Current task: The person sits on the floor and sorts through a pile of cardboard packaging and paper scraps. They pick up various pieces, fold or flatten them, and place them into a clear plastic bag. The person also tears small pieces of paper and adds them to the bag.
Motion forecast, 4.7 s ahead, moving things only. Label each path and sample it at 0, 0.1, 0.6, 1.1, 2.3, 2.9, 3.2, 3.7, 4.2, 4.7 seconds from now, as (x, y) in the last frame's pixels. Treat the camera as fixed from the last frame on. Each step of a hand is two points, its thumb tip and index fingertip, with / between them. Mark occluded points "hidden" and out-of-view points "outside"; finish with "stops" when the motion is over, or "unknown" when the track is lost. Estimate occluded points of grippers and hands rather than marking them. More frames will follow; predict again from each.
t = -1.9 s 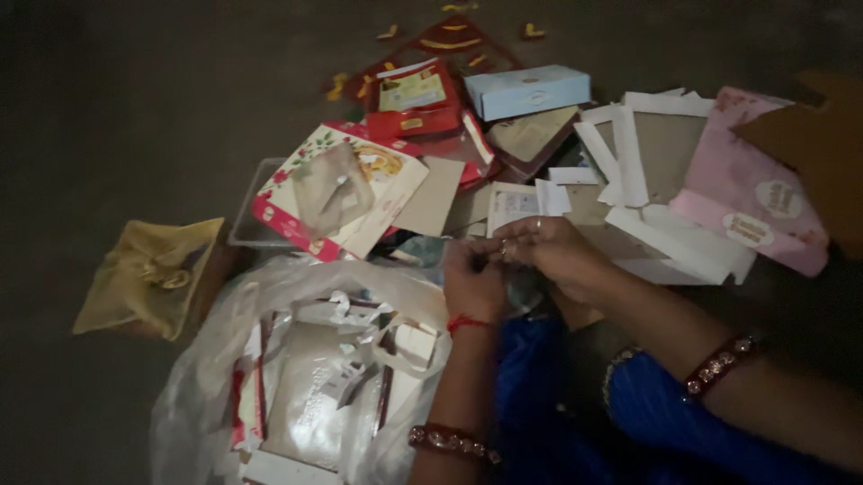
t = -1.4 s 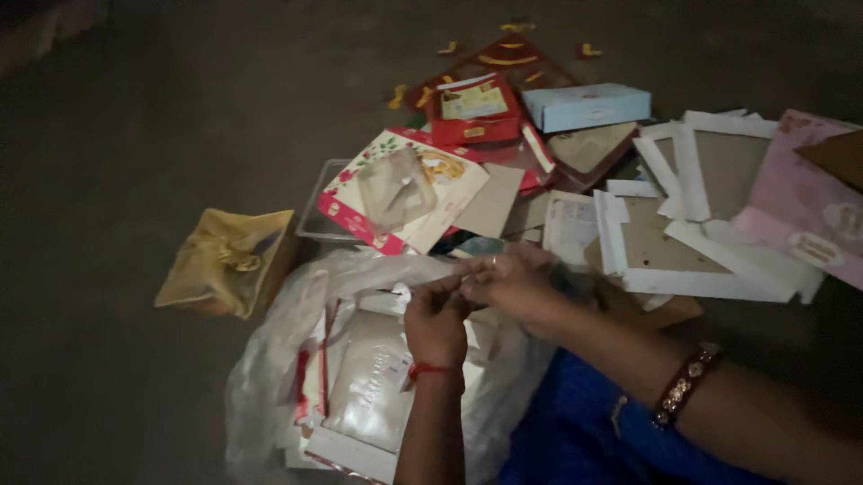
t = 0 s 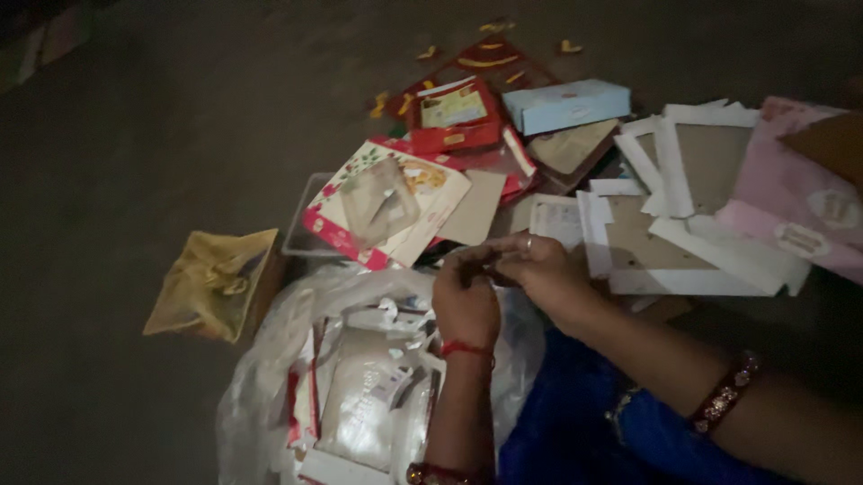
flattened grey cardboard box with white flaps: (712, 164) (712, 164) (712, 164) (714, 170) (636, 213) (607, 234) (603, 240) (581, 245) (580, 257) (575, 258)
left hand: (475, 272)/(485, 253) (506, 263)/(513, 245) (637, 242)/(635, 230) (667, 239)/(655, 237) (568, 257)/(569, 250) (539, 257)/(530, 263) (544, 266)/(528, 259) (519, 276)/(515, 256) (514, 292)/(501, 271) (553, 309)/(552, 289)
right hand: (499, 263)/(484, 250) (523, 256)/(509, 241) (655, 235)/(642, 218) (661, 261)/(670, 217) (597, 270)/(578, 237) (562, 284)/(538, 253) (560, 285)/(548, 232) (567, 279)/(552, 240) (618, 292)/(610, 269) (596, 298)/(590, 279)

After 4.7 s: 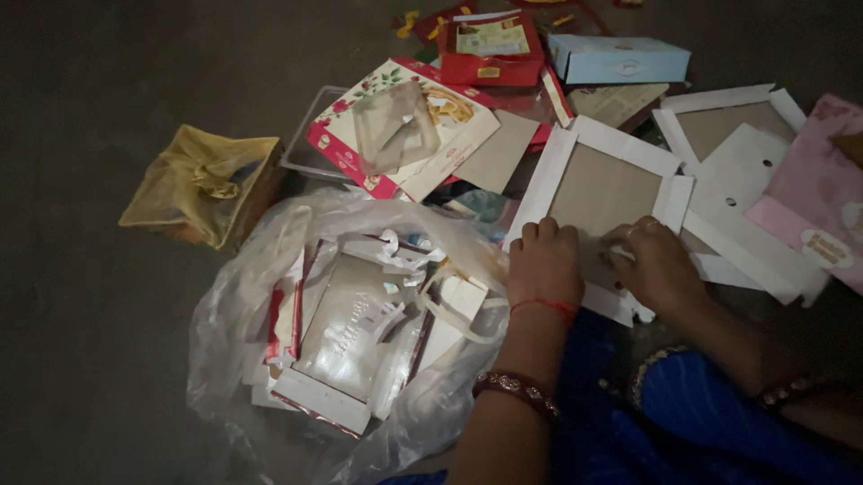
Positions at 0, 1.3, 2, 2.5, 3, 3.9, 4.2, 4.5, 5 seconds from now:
flattened grey cardboard box with white flaps: (601, 213) (611, 205) (619, 202) (615, 201) (632, 200) stops
tiny paper scrap: hidden hidden hidden hidden (570, 218) (474, 233) (416, 261) (414, 276) (418, 281)
left hand: (566, 264)/(569, 243) (586, 257)/(580, 256) (600, 259)/(592, 257) (596, 245)/(594, 239) (561, 216)/(559, 217) (462, 238)/(460, 235) (407, 267)/(403, 262) (406, 292)/(399, 281) (404, 293)/(400, 281)
right hand: (610, 260)/(608, 240) (616, 271)/(616, 263) (620, 272)/(619, 256) (611, 250)/(615, 241) (571, 218)/(582, 210) (477, 234)/(470, 218) (423, 266)/(413, 252) (419, 286)/(411, 269) (430, 290)/(423, 274)

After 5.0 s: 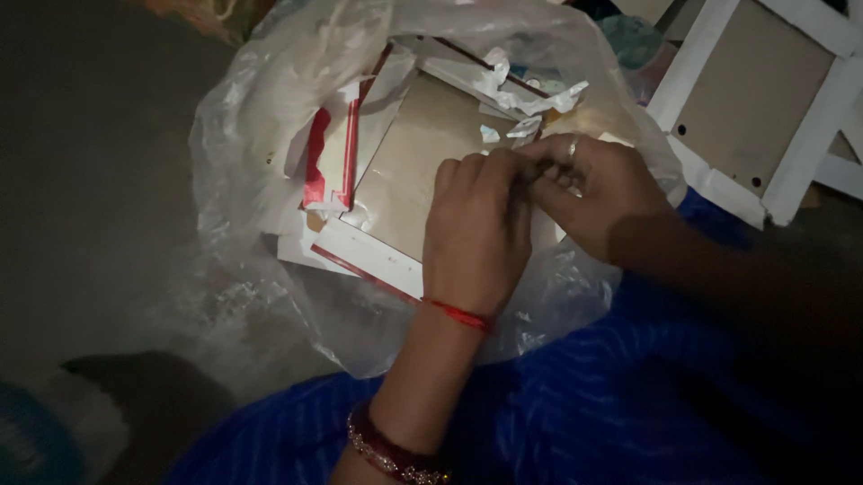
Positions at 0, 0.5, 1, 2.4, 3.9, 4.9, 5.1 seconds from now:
left hand: (521, 190)/(524, 171) (524, 189)/(526, 172) (518, 183)/(512, 171) (524, 189)/(526, 172) (517, 184)/(513, 164) (541, 170)/(517, 177) (538, 173)/(515, 180)

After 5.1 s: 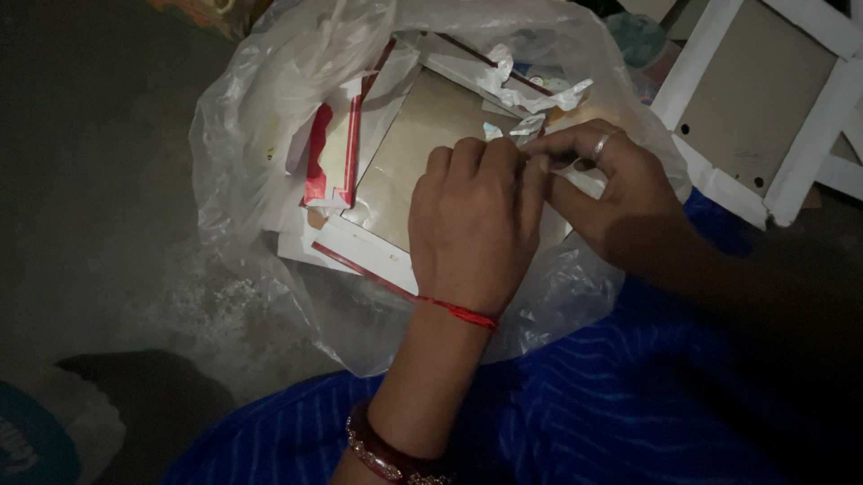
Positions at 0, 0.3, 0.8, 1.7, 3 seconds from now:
flattened grey cardboard box with white flaps: (759, 94) (759, 94) (759, 94) (759, 94) (708, 102)
left hand: (539, 164)/(515, 171) (529, 170)/(521, 158) (543, 183)/(547, 159) (734, 118)/(743, 79) (634, 132)/(611, 91)
right hand: (542, 185)/(533, 153) (549, 182)/(535, 151) (566, 168)/(556, 132) (731, 123)/(752, 74) (700, 158)/(727, 143)

